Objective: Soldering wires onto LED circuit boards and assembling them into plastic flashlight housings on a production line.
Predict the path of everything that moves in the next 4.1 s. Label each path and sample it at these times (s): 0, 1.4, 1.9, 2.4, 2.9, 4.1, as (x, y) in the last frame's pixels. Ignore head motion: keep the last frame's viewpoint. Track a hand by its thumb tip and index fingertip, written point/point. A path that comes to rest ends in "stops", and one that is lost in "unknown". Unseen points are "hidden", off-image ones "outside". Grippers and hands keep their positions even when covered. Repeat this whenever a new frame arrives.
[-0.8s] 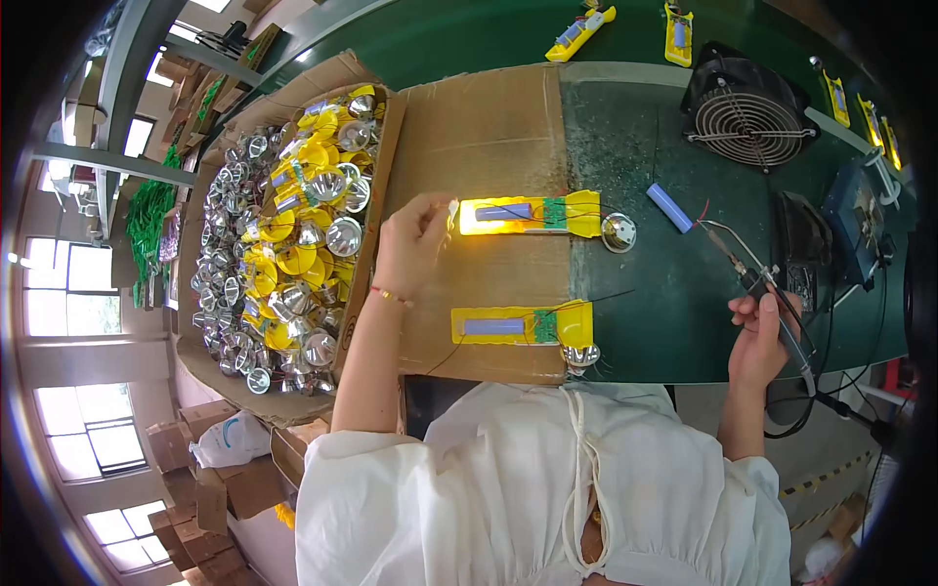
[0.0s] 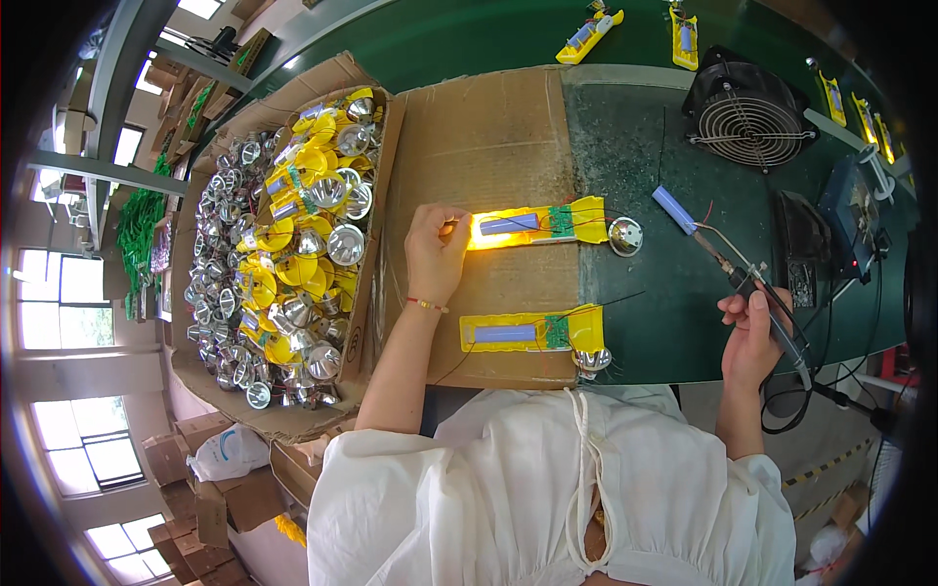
yellow flashlight housing assembly: (536, 224) (544, 226) (491, 11) (468, 27) (495, 53) (495, 53)
yellow flashlight housing assembly: (532, 331) (532, 331) (532, 331) (532, 331) (532, 331) (536, 283)
soldering iron with solder feeder: (756, 297) (757, 305) (754, 295) (752, 295) (749, 305) (672, 324)
left hand: (465, 218)/(461, 212) (518, 235)/(519, 189) (476, 32)/(459, 13) (470, 48)/(445, 34) (541, 315)/(558, 243) (548, 286)/(546, 282)
right hand: (760, 289)/(755, 282) (757, 294)/(751, 289) (751, 282)/(749, 283) (748, 282)/(744, 286) (747, 292)/(745, 288) (658, 328)/(667, 309)

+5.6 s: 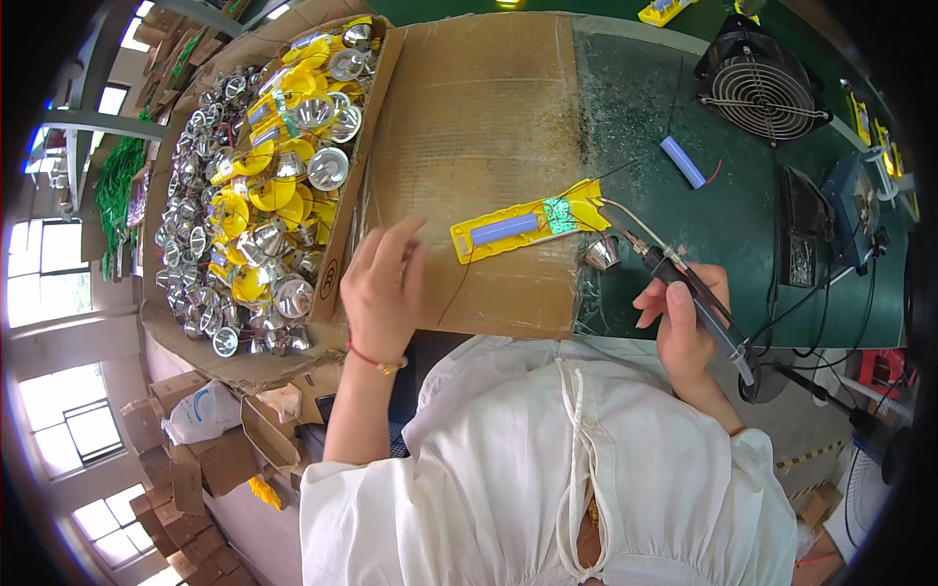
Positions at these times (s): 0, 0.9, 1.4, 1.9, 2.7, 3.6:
yellow flashlight housing assembly: (528, 224) (542, 235) (563, 231) (515, 225) stops
soldering iron with solder feeder: (680, 284) (662, 278) (692, 282) (680, 290) (652, 290) (671, 280)
left hand: (420, 246)/(422, 221) (511, 269)/(515, 260) (571, 251)/(565, 240) (513, 251)/(509, 241) (520, 249)/(518, 244) (517, 244)/(516, 239)
right hand: (674, 286)/(675, 269) (653, 279)/(660, 253) (688, 283)/(690, 262) (675, 292)/(681, 277) (635, 282)/(645, 276) (664, 270)/(667, 263)

